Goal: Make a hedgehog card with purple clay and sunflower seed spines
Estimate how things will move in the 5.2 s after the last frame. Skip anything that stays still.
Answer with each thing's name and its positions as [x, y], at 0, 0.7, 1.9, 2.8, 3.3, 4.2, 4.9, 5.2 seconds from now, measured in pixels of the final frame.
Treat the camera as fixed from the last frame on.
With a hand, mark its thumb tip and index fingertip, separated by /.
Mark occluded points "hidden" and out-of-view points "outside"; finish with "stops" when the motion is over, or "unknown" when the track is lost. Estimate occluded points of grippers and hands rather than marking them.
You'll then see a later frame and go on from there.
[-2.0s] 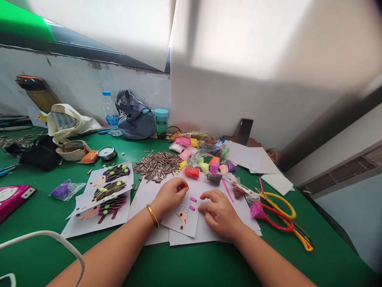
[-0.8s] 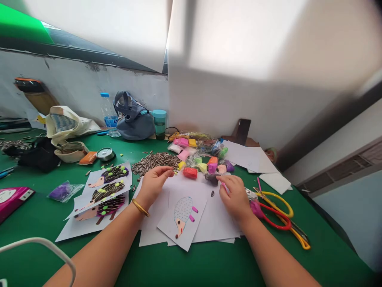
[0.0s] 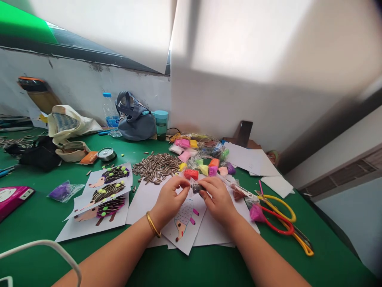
hedgehog card with pink legs: [186, 221] [186, 221] [187, 207] [195, 205] [198, 208] [197, 206] [194, 208] [194, 208]
small bag of dark clay: [197, 188] [203, 190] [216, 179] stops
left hand: [187, 187]/[189, 187] [195, 193]/[201, 190] [182, 194]/[181, 189] [178, 191]/[179, 194] [182, 192]/[181, 195] [179, 191]/[179, 193] stops
right hand: [202, 191]/[196, 183] [205, 190]/[199, 187] [207, 195]/[201, 187] [210, 196]/[217, 205] [214, 192]/[212, 195] [212, 189]/[210, 192] [205, 181]/[204, 179] [189, 176]/[191, 172]

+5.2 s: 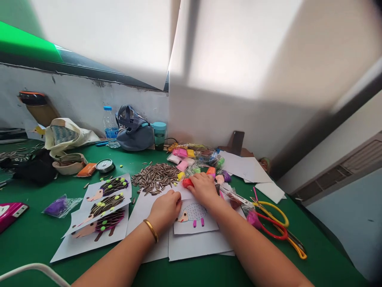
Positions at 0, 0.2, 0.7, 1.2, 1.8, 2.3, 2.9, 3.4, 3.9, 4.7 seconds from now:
orange clay packet: [211, 171] [211, 171] [211, 171] [215, 170] [195, 200] [196, 199] [198, 200] [211, 169] [214, 171] [214, 171]
small plastic bag of purple clay: [227, 177] [227, 177] [227, 177] [227, 177] [227, 177] [227, 177] [227, 177] [227, 176] [227, 176] [196, 197]
left hand: [179, 201]/[178, 203] [180, 201]/[178, 203] [180, 201]/[179, 203] [180, 201]/[180, 203] [189, 200]/[188, 204] [189, 202]/[185, 209] [194, 200]/[188, 209] [187, 192]/[188, 196] [186, 199]/[189, 196] [192, 198]/[187, 201]
right hand: [188, 186]/[190, 181] [189, 187]/[191, 182] [217, 176]/[207, 170] [213, 175]/[213, 165] [193, 207]/[191, 196] [194, 206]/[192, 193] [192, 211]/[189, 192] [212, 169]/[211, 165] [230, 175]/[229, 172] [194, 207]/[192, 190]

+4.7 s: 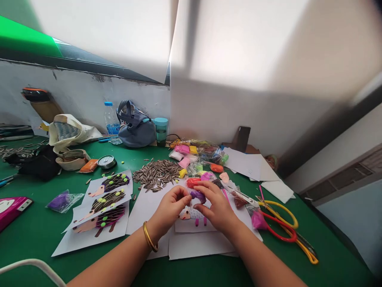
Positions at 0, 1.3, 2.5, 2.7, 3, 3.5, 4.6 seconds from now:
small plastic bag of purple clay: [198, 195] [198, 196] [194, 206] [198, 205] [205, 195] [226, 178] [225, 180]
lump of purple clay: hidden hidden [189, 203] [188, 197] [184, 188] [184, 187] [178, 192]
left hand: [193, 196]/[188, 199] [192, 202]/[197, 203] [192, 210]/[191, 209] [193, 204]/[190, 206] [190, 194]/[186, 189] [189, 196]/[187, 181] [177, 179]/[181, 187]
right hand: [195, 206]/[193, 188] [205, 200]/[196, 195] [197, 211]/[200, 215] [198, 207]/[201, 213] [205, 199]/[200, 197] [227, 179]/[229, 177] [222, 205]/[215, 201]

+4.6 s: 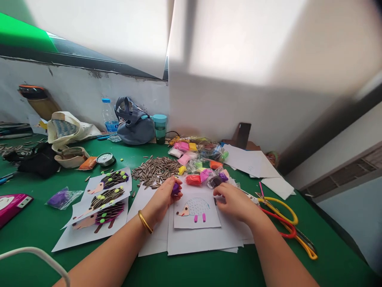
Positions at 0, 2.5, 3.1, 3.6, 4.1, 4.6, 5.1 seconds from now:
lump of purple clay: [176, 189] hidden [187, 193] [197, 195] [194, 194] [195, 192] [200, 204]
right hand: [221, 201]/[214, 198] [171, 231]/[167, 190] [190, 216]/[191, 183] [196, 201]/[192, 195] [195, 200]/[191, 192] [199, 195]/[194, 185] [200, 209]/[194, 202]

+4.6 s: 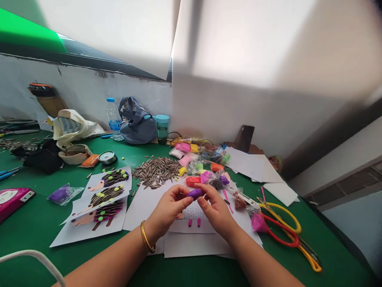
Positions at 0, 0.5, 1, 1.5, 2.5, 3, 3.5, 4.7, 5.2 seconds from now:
lump of purple clay: [195, 194] [198, 207] [198, 224] [198, 226] [188, 201] [190, 199] [194, 196] [194, 202] [193, 205]
left hand: [194, 197]/[190, 196] [198, 207]/[196, 205] [200, 220]/[198, 219] unknown
right hand: [198, 198]/[194, 186] [199, 212]/[193, 204] [196, 219]/[191, 217] [197, 221]/[195, 220] [197, 206]/[200, 207] [199, 203]/[202, 195] [200, 205]/[198, 190] [190, 206]/[185, 204] [190, 211]/[186, 213]

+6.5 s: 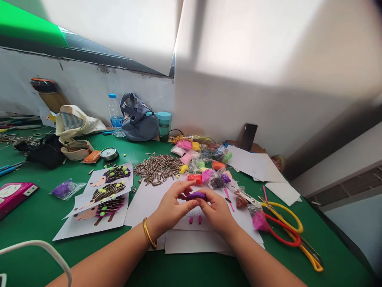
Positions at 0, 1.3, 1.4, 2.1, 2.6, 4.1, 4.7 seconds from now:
left hand: [197, 200]/[199, 186] [194, 197]/[198, 197] [194, 197]/[198, 192] [194, 197]/[196, 184] [193, 194]/[198, 189] [195, 196]/[196, 197] [193, 196]/[196, 196]
right hand: [196, 199]/[192, 197] [193, 205]/[191, 206] [193, 204]/[189, 198] [195, 201]/[190, 198] [196, 198]/[193, 194] [194, 204]/[192, 206] [197, 202]/[195, 205]

